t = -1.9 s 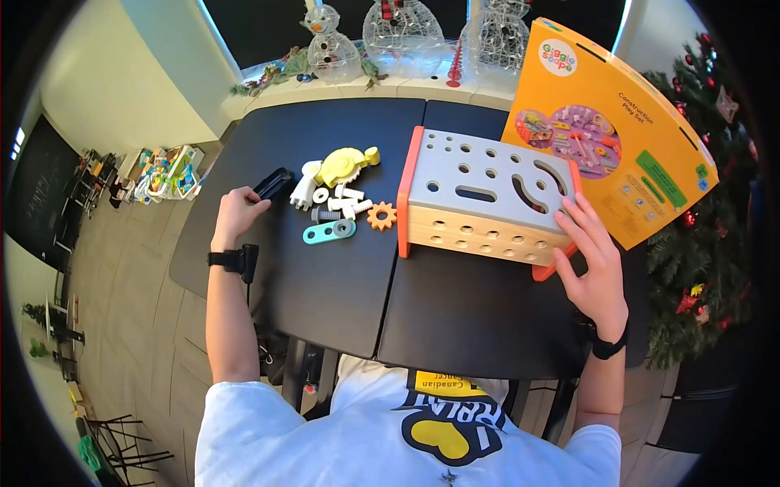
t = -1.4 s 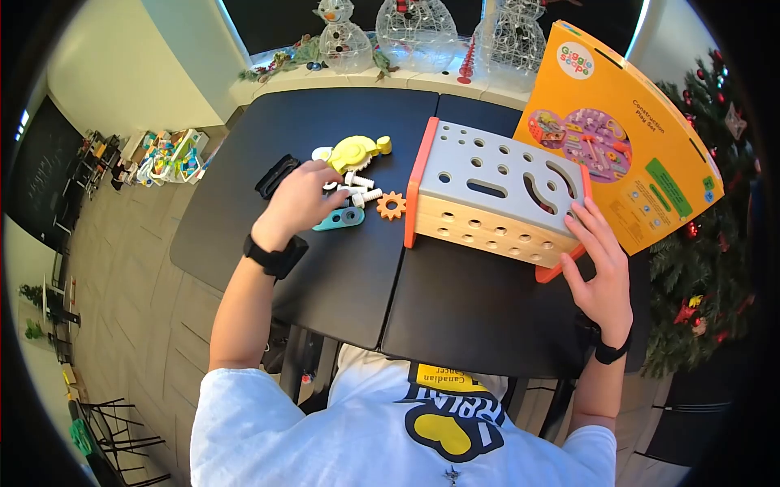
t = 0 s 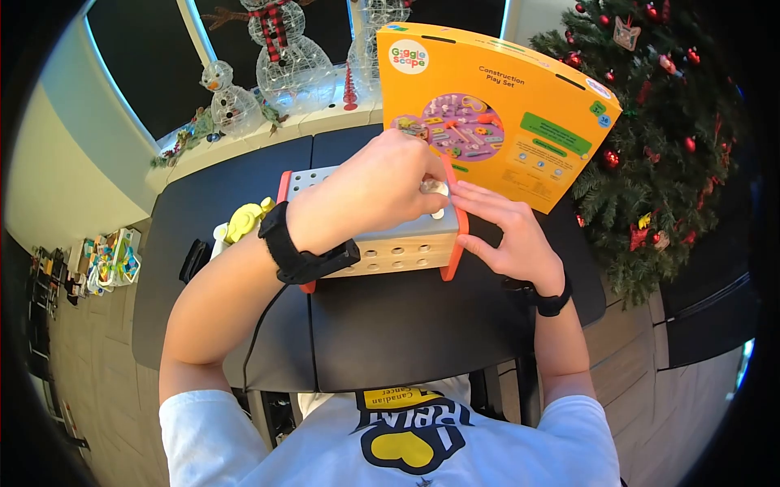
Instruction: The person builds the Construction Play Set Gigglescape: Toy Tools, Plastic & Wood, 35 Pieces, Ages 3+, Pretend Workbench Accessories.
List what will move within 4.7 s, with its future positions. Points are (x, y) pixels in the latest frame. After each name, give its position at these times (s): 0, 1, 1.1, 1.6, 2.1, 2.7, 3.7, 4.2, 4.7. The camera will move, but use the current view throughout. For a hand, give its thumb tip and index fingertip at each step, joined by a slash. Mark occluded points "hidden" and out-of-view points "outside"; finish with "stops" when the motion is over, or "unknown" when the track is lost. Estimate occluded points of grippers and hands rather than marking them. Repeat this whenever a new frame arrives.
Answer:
white toy bolt: (436, 191) (444, 198) (442, 198) (439, 204) (439, 212) (437, 215) (440, 199) (439, 207) (440, 208)
left hand: (437, 203)/(433, 184) (443, 205)/(456, 187) (442, 202)/(460, 184) (430, 203)/(440, 197) (427, 196)/(428, 192) (433, 198)/(433, 189) (441, 214)/(446, 202) stops

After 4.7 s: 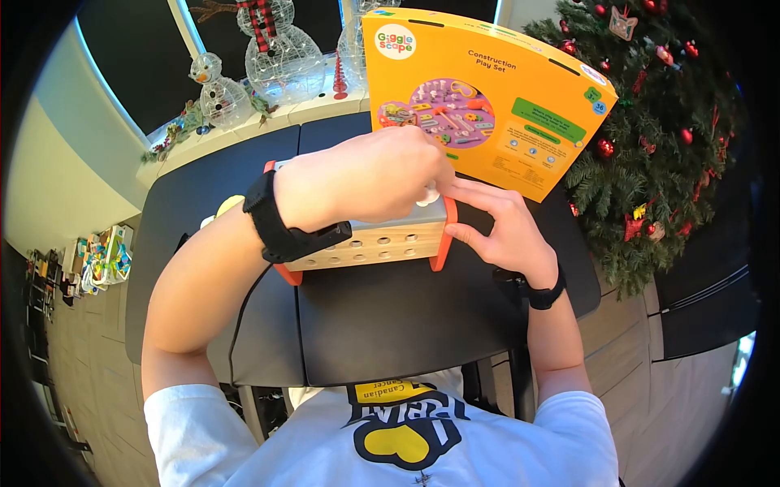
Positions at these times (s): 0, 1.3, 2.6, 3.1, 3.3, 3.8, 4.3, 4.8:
left hand: (429, 203)/(432, 189) (420, 200)/(432, 195) (420, 193)/(412, 181) (421, 185)/(429, 175) (413, 193)/(422, 189) (418, 188)/(421, 180) (424, 210)/(443, 204) (411, 202)/(420, 197)

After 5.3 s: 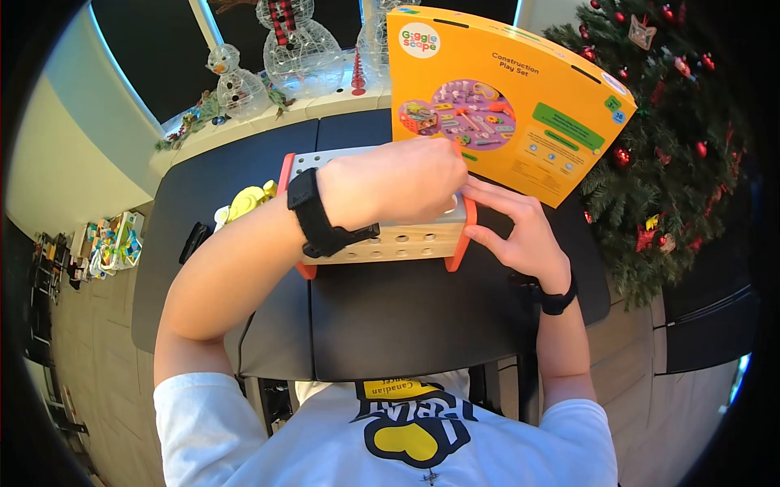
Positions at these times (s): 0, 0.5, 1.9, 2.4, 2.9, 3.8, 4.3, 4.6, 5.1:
wooden toy toolbox with orange ends: (380, 222) (380, 222) (376, 214) (378, 208) (379, 208) (380, 201) (387, 195) (393, 191) (391, 209)
white toy bolt: (451, 205) (449, 205) (396, 197) stops
gray toy bolt: hidden hidden (238, 257) (240, 256) (350, 264) (394, 246) (386, 215) stops
left hand: (433, 202)/(433, 193) (435, 198)/(429, 192) (237, 235)/(235, 230) (231, 265)/(231, 251) (340, 284)/(338, 260) (386, 263)/(380, 241) (291, 205)/(304, 205) (294, 197)/(309, 210) (271, 218)/(302, 193)
right hand: (468, 231)/(463, 188) (467, 233)/(462, 187) (458, 283)/(468, 232) (460, 275)/(467, 222) (455, 276)/(463, 225) (456, 268)/(462, 216) (451, 271)/(454, 228) (464, 247)/(465, 210) (477, 259)/(472, 206)

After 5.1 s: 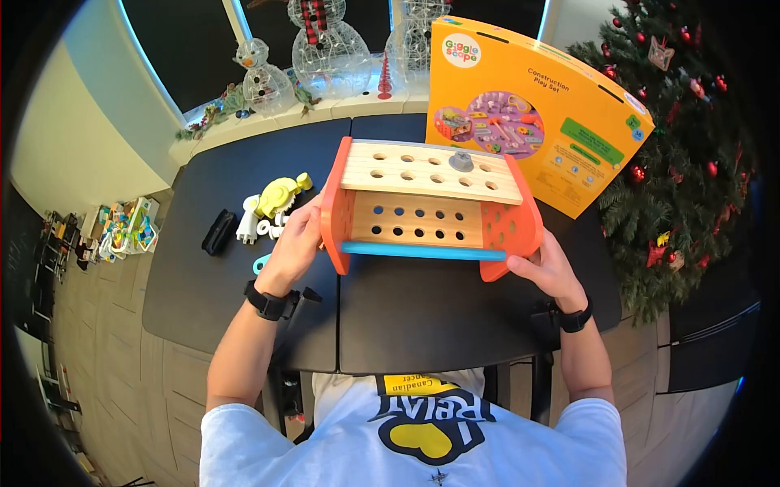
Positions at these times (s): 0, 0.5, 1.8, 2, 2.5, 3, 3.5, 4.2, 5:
wooden toy toolbox with orange ends: (429, 207) (429, 232) (446, 237) (449, 234) (439, 234) (432, 234) (432, 234) (446, 230) (449, 232)
gray toy bolt: (461, 161) (461, 161) (461, 161) (461, 161) (461, 161) (429, 189) (405, 211) (424, 213) (422, 213)
gray toy nut: (286, 255) (286, 255) (286, 255) (285, 252) (342, 205) (434, 185) (473, 191) (443, 211) (431, 218)
left hand: (316, 206)/(343, 186) (316, 204)/(343, 211) (288, 244)/(282, 235) (288, 259)/(282, 248) (341, 222)/(341, 192) (424, 207)/(420, 180) (410, 191)/(400, 174) (417, 215)/(400, 206) (416, 213)/(402, 207)
right hand: (510, 258)/(504, 209) (528, 209)/(514, 210) (500, 161)/(491, 153) (491, 154)/(482, 147) (479, 147)/(472, 126) (445, 183)/(433, 163) (484, 187)/(478, 177) (444, 204)/(447, 202) (433, 209)/(437, 212)

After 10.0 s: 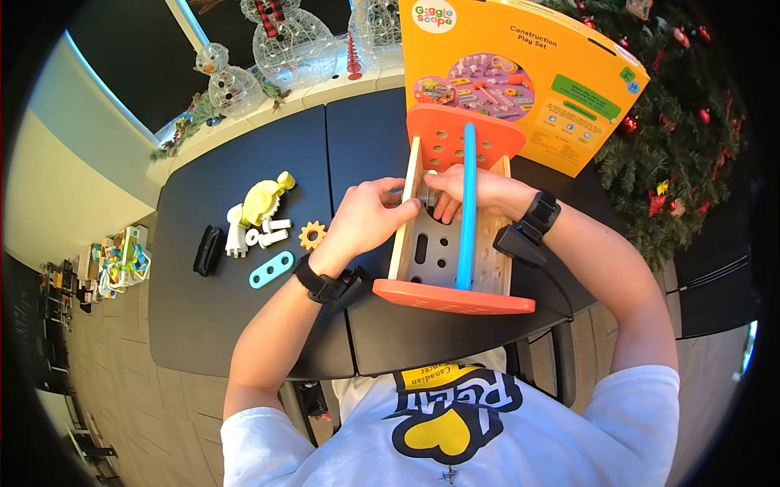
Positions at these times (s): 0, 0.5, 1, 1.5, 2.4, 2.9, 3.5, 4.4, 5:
right hand: (417, 179)/(431, 203) (420, 191)/(429, 204) (420, 186)/(431, 208) (421, 194)/(427, 197) (420, 180)/(430, 201) (420, 182)/(433, 207) (419, 186)/(431, 204) (421, 190)/(427, 203) (422, 199)/(430, 208)

